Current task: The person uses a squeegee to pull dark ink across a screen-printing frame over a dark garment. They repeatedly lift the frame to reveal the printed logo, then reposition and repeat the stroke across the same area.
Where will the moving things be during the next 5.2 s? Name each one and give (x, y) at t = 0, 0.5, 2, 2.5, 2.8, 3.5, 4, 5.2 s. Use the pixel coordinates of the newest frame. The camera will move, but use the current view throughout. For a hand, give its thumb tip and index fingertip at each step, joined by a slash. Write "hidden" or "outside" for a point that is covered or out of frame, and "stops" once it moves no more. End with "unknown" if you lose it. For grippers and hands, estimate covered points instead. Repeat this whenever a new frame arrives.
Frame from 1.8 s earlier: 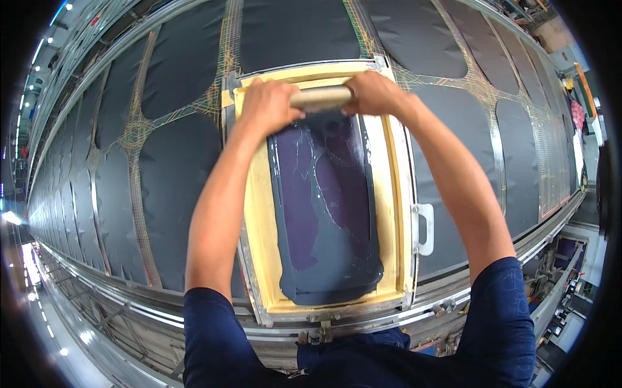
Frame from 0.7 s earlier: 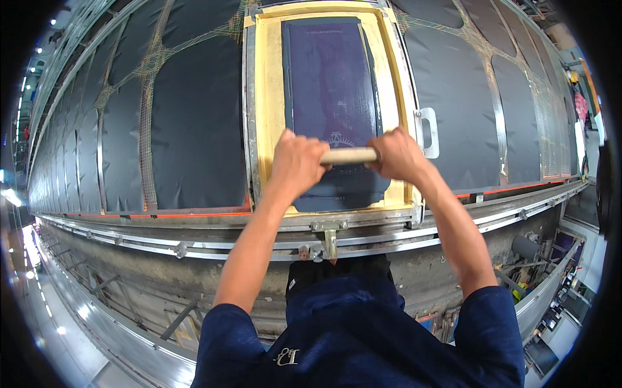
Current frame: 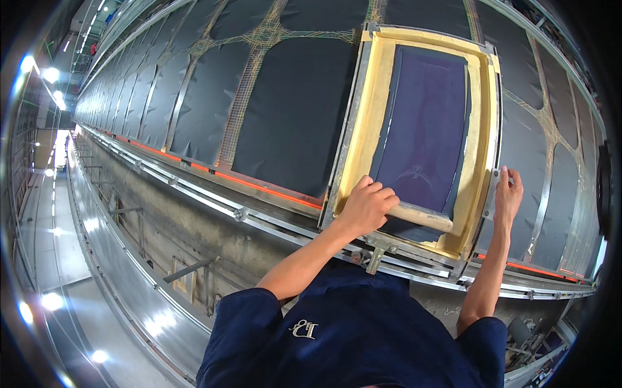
wooden-handled squeegee: (410, 213) (284, 167) (319, 37) (281, 168) (273, 181) (244, 178) (245, 175) (248, 200)
yellow-taped screen-printing frame: (420, 138) (318, 101) (309, 105) stops
left hand: (381, 213)/(392, 201) (266, 170)/(272, 159) (308, 45)/(307, 37) (256, 168)/(269, 157) (249, 182)/(260, 170) (241, 175)/(239, 164) (234, 172)/(243, 160) (233, 191)/(239, 171)
right hand: (501, 167)/(497, 172) (381, 127)/(384, 131) (383, 316)/(389, 312) (446, 274)/(453, 269) (436, 261)/(441, 256) (428, 268)/(427, 271) (429, 269)/(427, 270) (412, 275)/(415, 275)

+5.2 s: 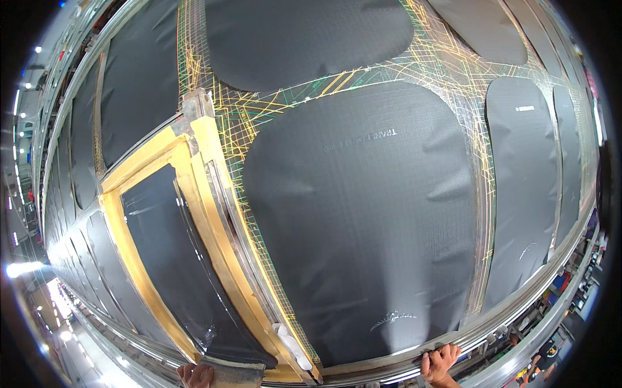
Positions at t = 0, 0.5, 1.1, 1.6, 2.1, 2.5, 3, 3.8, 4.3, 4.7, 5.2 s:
wooden-handled squeegee: (229, 374) (232, 373) (244, 359) (141, 193) (136, 160) (195, 297) (238, 355) (136, 156) (194, 293) (235, 352) (230, 363)
yellow-taped screen-printing frame: (185, 262) (185, 262) (185, 262) (185, 262) (185, 262) (185, 262) (185, 262) (185, 262) (185, 262) (185, 262) (211, 261)
left hand: (213, 372)/(202, 358) (217, 372)/(212, 366) (230, 360)/(225, 355) (139, 218)/(127, 197) (135, 189)/(127, 155) (192, 309)/(177, 295) (228, 355)/(220, 353) (134, 185)/(125, 156) (189, 303)/(176, 293) (226, 352)/(217, 348) (215, 357)/(213, 355)
right hand: (423, 356)/(427, 352) (427, 350)/(433, 354) (320, 296)/(326, 283) (161, 210)/(162, 178) (158, 169)/(161, 142) (222, 307)/(218, 294) (265, 358)/(256, 355) (159, 163)/(157, 135) (222, 301)/(216, 287) (257, 345)/(259, 327) (295, 308)/(313, 300)

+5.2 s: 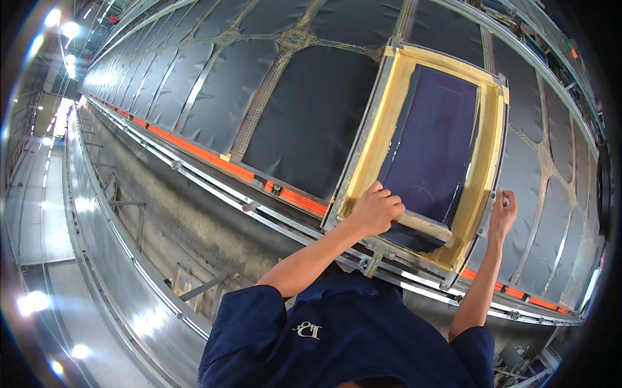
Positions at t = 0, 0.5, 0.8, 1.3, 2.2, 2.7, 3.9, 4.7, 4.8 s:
wooden-handled squeegee: (413, 222) (294, 174) (284, 191) (334, 84) (349, 54) (301, 166) (341, 73) (300, 173) (301, 174)
yellow-taped screen-printing frame: (430, 153) (331, 112) (331, 116) (326, 119) (326, 119) (326, 119) (326, 119) (334, 120) (339, 120)
left hand: (385, 217)/(394, 211) (274, 173)/(282, 165) (266, 186)/(272, 181) (311, 85)/(321, 77) (333, 60)/(334, 51) (289, 163)/(287, 155) (324, 76)/(323, 70) (283, 172)/(285, 161) (281, 172)/(285, 163)
right hand: (497, 189)/(497, 195) (399, 134)/(401, 140) (394, 138)/(397, 144) (387, 136)/(396, 140) (362, 66)/(368, 59) (320, 175)/(322, 168) (354, 85)/(359, 78) (401, 147)/(408, 151) (404, 148)/(407, 156)

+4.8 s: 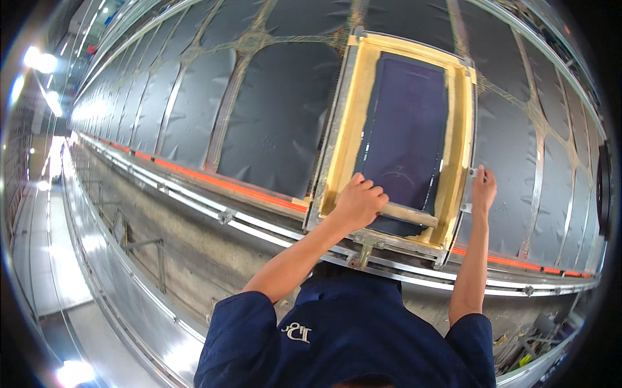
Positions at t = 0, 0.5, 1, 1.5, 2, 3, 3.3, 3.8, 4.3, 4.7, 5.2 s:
wooden-handled squeegee: (398, 212) (299, 185) (258, 200) (293, 72) (305, 34) (273, 148) (300, 48) (305, 38) (274, 153) (268, 177) (227, 164)
yellow-taped screen-printing frame: (402, 138) (324, 113) (299, 115) (294, 120) (294, 120) (294, 120) (294, 120) (294, 120) (294, 120) (304, 117) (267, 106)
left hand: (373, 213)/(378, 203) (280, 186)/(285, 178) (240, 195)/(246, 188) (272, 76)/(279, 68) (289, 43)/(292, 33) (260, 150)/(258, 141) (284, 57)/(284, 48) (290, 47)/(292, 38) (261, 156)/(259, 145) (254, 178)/(253, 167) (214, 164)/(215, 158)
right hand: (481, 168)/(480, 173) (402, 135)/(405, 140) (360, 126)/(366, 133) (343, 99)/(356, 94) (316, 42)/(324, 34) (290, 156)/(296, 151) (315, 59)/(321, 51) (319, 48)/(325, 41) (290, 163)/(296, 155) (360, 121)/(374, 123) (310, 110)/(319, 116)

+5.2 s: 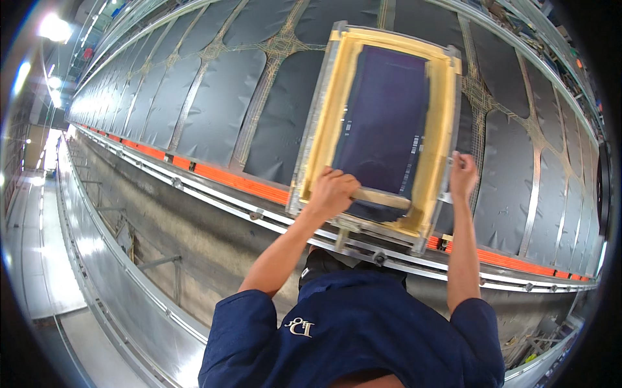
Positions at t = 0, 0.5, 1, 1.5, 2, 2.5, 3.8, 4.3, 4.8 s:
wooden-handled squeegee: (371, 197) (289, 199) (311, 114) (333, 44) (323, 86) (301, 169) (311, 135) (299, 180) (251, 165)
yellow-taped screen-printing frame: (383, 130) (316, 118) (316, 123) (316, 123) (316, 123) (316, 123) (316, 123) (325, 124) (284, 110)
left hand: (349, 194)/(354, 188) (267, 196)/(275, 190) (287, 115)/(297, 107) (318, 50)/(319, 41) (307, 92)/(307, 83) (285, 169)/(283, 160) (295, 137)/(293, 128) (280, 176)/(282, 170) (235, 166)/(237, 159)
right hand: (456, 152)/(458, 158) (384, 129)/(387, 138) (378, 134)/(385, 137) (346, 53)/(352, 46) (337, 98)/(345, 92) (317, 177)/(323, 173) (326, 146)/(335, 139) (392, 134)/(399, 139) (339, 119)/(344, 123)

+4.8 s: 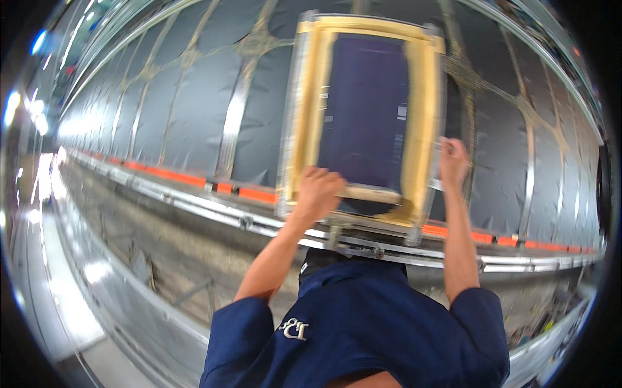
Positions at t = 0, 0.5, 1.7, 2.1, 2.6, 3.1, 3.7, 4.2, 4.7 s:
wooden-handled squeegee: (360, 193) (270, 196) (310, 39) (305, 99) (293, 149) (312, 38) (302, 110) (290, 177) (253, 173)
yellow-taped screen-printing frame: (365, 120) (299, 115) (302, 122) (302, 122) (302, 122) (302, 122) (302, 122) (302, 122) (280, 111)
left hand: (336, 194)/(340, 186) (252, 196)/(256, 191) (296, 48)/(296, 36) (287, 107)/(287, 94) (276, 149)/(274, 142) (297, 46)/(297, 36) (285, 115)/(284, 105) (271, 178)/(270, 171) (235, 174)/(238, 168)
right hand: (444, 139)/(445, 143) (364, 123)/(367, 131) (324, 47)/(330, 39) (319, 109)/(325, 100) (310, 156)/(317, 150) (327, 48)/(331, 40) (317, 120)/(323, 113) (358, 124)/(372, 121) (333, 115)/(342, 121)

